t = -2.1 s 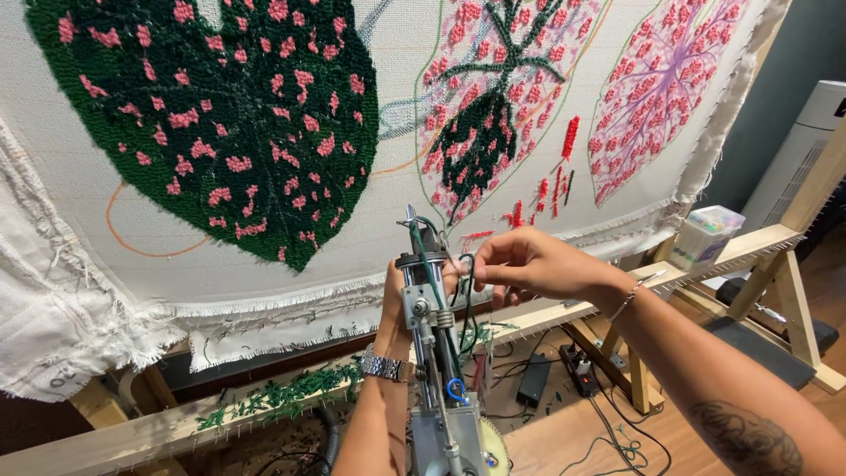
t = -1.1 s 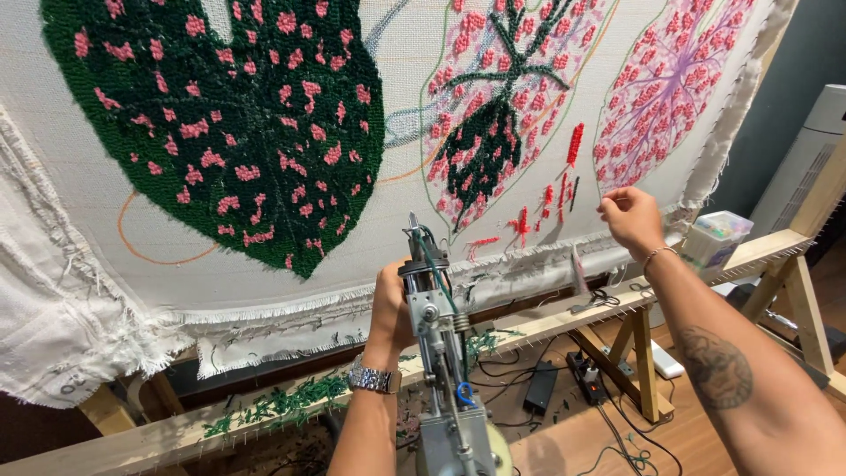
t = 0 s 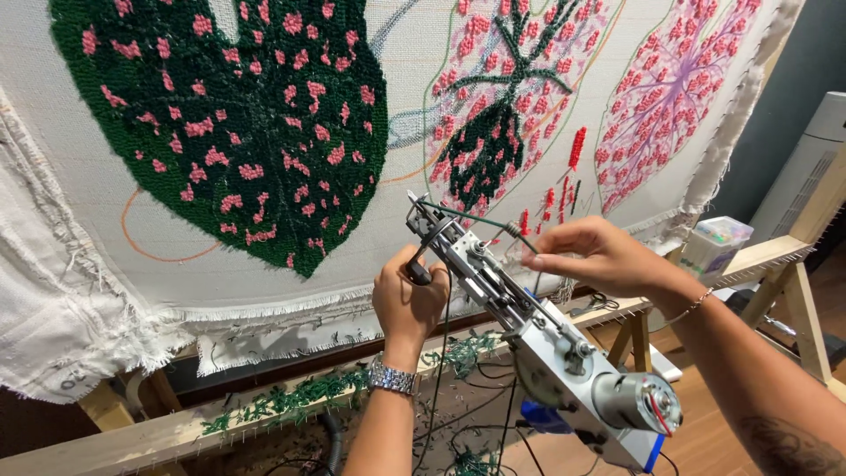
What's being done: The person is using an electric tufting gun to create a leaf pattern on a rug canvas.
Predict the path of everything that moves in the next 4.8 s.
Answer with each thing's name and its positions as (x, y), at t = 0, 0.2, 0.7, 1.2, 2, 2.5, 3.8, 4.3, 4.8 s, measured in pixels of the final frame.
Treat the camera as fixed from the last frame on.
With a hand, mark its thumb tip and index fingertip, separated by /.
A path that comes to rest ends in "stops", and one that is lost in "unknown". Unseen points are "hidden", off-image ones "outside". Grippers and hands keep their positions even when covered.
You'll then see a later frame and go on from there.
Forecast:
silver and blue tufting gun: (545, 344) (539, 343) (537, 338) (541, 331) (541, 333) (539, 308) (650, 224) (647, 219) (625, 220)
dark green yarn strand: (531, 249) (548, 262) (504, 252) (531, 256) (527, 249) (473, 295) (522, 266) (533, 254) (512, 256)
left hand: (433, 262)/(420, 278) (430, 264)/(420, 282) (425, 264)/(414, 278) (427, 265)/(412, 282) (427, 265)/(416, 283) (416, 268)/(411, 277) (505, 245)/(505, 249) (503, 237)/(501, 254) (483, 238)/(485, 241)
right hand: (536, 266)/(528, 272) (570, 289)/(571, 291) (543, 285)/(521, 268) (541, 281)/(538, 279) (578, 319)/(576, 315) (623, 372)/(601, 337) (736, 268)/(664, 271) (730, 261)/(658, 270) (706, 263)/(634, 272)

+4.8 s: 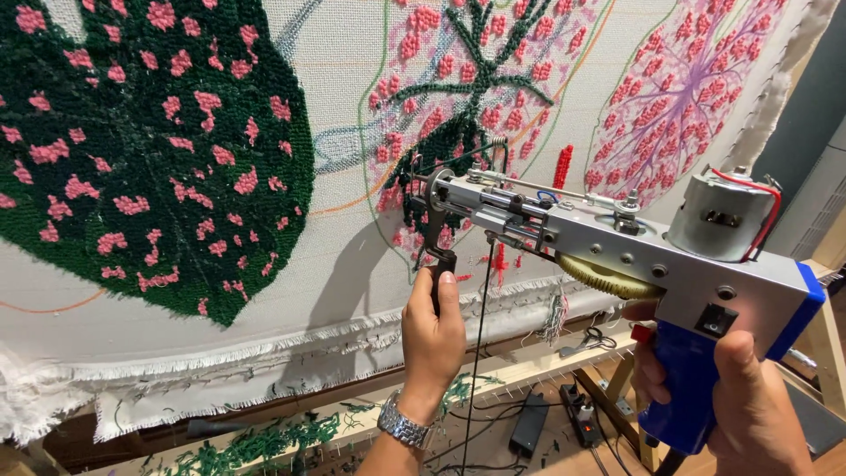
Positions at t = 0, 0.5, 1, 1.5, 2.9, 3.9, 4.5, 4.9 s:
silver and blue tufting gun: (629, 259) (619, 259) (583, 258) (548, 261) (648, 250) (649, 271) (625, 274) (601, 272)
dark green yarn strand: (484, 297) (476, 298) (471, 296) (459, 297) (495, 300) (503, 313) (487, 320) (471, 321)
left hand: (447, 275)/(453, 275) (441, 276)/(449, 282) (422, 266)/(429, 283) (402, 254)/(406, 254) (504, 272)/(517, 270) (504, 295)/(504, 283) (497, 296)/(497, 299) (477, 300)/(478, 303)
right hand: (739, 329)/(642, 319) (725, 329)/(636, 319) (659, 335)/(598, 308) (582, 326)/(541, 321) (745, 337)/(660, 325) (745, 335)/(679, 333) (713, 335)/(661, 332) (683, 334)/(642, 324)

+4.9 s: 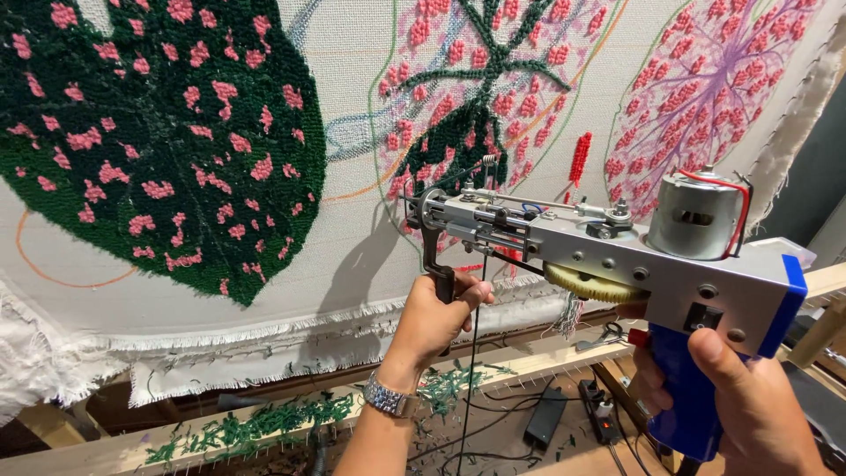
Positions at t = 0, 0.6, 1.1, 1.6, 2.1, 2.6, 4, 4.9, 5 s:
silver and blue tufting gun: (612, 264) (612, 265) (659, 271) (660, 271) (658, 272) (662, 274) (603, 263) (625, 260) (628, 258)
dark green yarn strand: (477, 309) (475, 311) (491, 318) (493, 315) (492, 317) (495, 316) (466, 320) (481, 309) (482, 310)
left hand: (484, 288)/(486, 292) (487, 285)/(479, 282) (501, 297)/(501, 291) (499, 289)/(501, 288) (504, 289)/(500, 292) (501, 287)/(501, 292) (481, 281)/(476, 294) (488, 278)/(474, 272) (488, 276)/(472, 269)
right hand: (693, 331)/(655, 320) (694, 327)/(656, 329) (752, 339)/(674, 328) (757, 342)/(680, 338) (746, 342)/(674, 333) (754, 345)/(678, 343) (679, 322)/(647, 330) (722, 328)/(660, 326) (722, 328)/(654, 323)

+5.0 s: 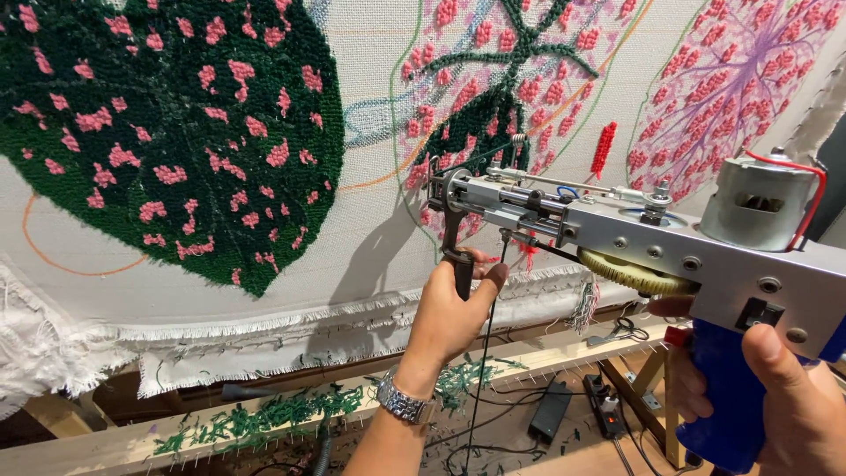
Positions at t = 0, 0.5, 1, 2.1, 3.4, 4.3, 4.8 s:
silver and blue tufting gun: (650, 254) (627, 251) (576, 255) (559, 249) (686, 234) (730, 239) (718, 239)
dark green yarn strand: (494, 304) (493, 298) (484, 288) (485, 282) (511, 293) (533, 286) (530, 291)
left hand: (503, 270)/(484, 262) (488, 268)/(473, 257) (433, 249)/(424, 246) (411, 223)/(397, 215) (544, 248)/(556, 246) (551, 237)/(566, 246) (548, 239)/(561, 249)
right hand: (750, 328)/(673, 321) (722, 320)/(676, 316) (614, 325)/(584, 309) (559, 347)/(538, 328) (737, 351)/(700, 312) (792, 369)/(731, 320) (784, 360)/(727, 320)

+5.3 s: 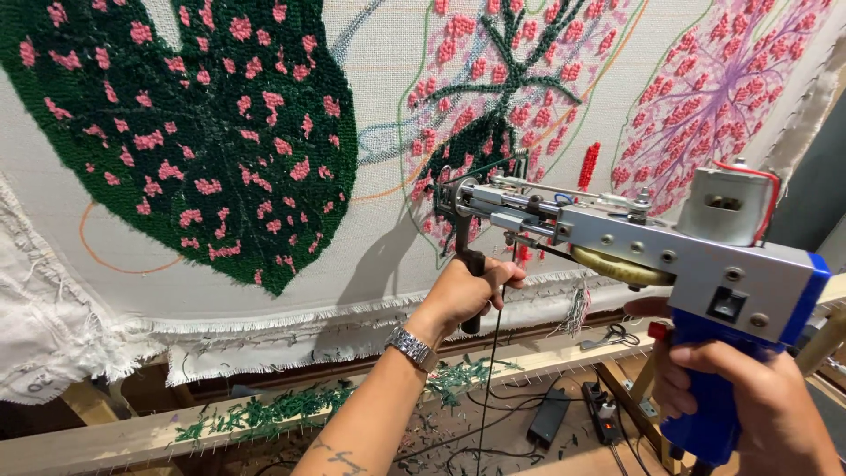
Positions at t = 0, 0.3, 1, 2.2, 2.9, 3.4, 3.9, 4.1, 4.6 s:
silver and blue tufting gun: (634, 251) (613, 248) (540, 255) (674, 243) (707, 240) (696, 244) (663, 250) (664, 253) (668, 257)
dark green yarn strand: (502, 299) (495, 298) (483, 283) (520, 297) (557, 279) (540, 280) (527, 287) (522, 288) (517, 300)
left hand: (513, 265)/(523, 277) (504, 261)/(510, 279) (456, 237)/(448, 251) (532, 256)/(540, 255) (478, 232)/(485, 231) (428, 186)/(425, 176) (442, 214)/(445, 228) (510, 267)/(518, 260) (536, 269)/(546, 268)
right hand: (682, 350)/(656, 334) (653, 345)/(626, 316) (537, 334)/(521, 317) (730, 353)/(687, 322) (768, 364)/(718, 314) (754, 366)/(710, 315) (725, 365)/(682, 317) (719, 366)/(673, 314) (728, 365)/(681, 325)

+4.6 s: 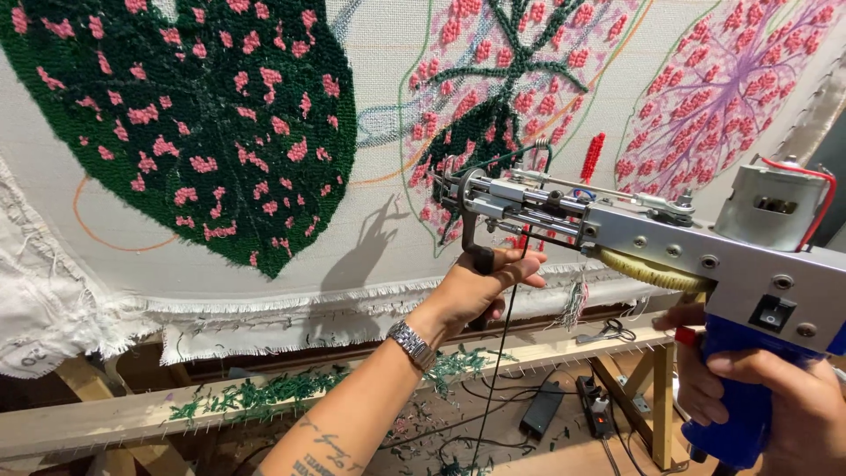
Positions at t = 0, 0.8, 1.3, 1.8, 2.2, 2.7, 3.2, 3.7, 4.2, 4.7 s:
silver and blue tufting gun: (668, 254) (651, 250) (632, 246) (590, 241) (539, 255) (551, 251) (583, 229) (697, 236) (749, 236) (769, 222)
dark green yarn strand: (513, 294) (504, 298) (494, 295) (483, 287) (481, 284) (486, 278) (500, 281) (541, 282) (588, 259) (621, 250)
left hand: (533, 263)/(543, 261) (523, 276)/(525, 293) (516, 272)/(520, 287) (506, 255)/(505, 261) (447, 239)/(436, 223) (454, 239)/(427, 250) (481, 234)/(472, 237) (552, 236)/(567, 240) (479, 188)/(454, 187) (459, 210)/(447, 210)
right hand: (723, 364)/(678, 324) (707, 363)/(664, 320) (682, 353)/(656, 322) (627, 341)/(617, 324) (528, 340)/(504, 313) (540, 335)/(519, 319) (601, 325)/(571, 304) (743, 358)/(710, 353) (794, 366)/(746, 320) (807, 372)/(767, 318)

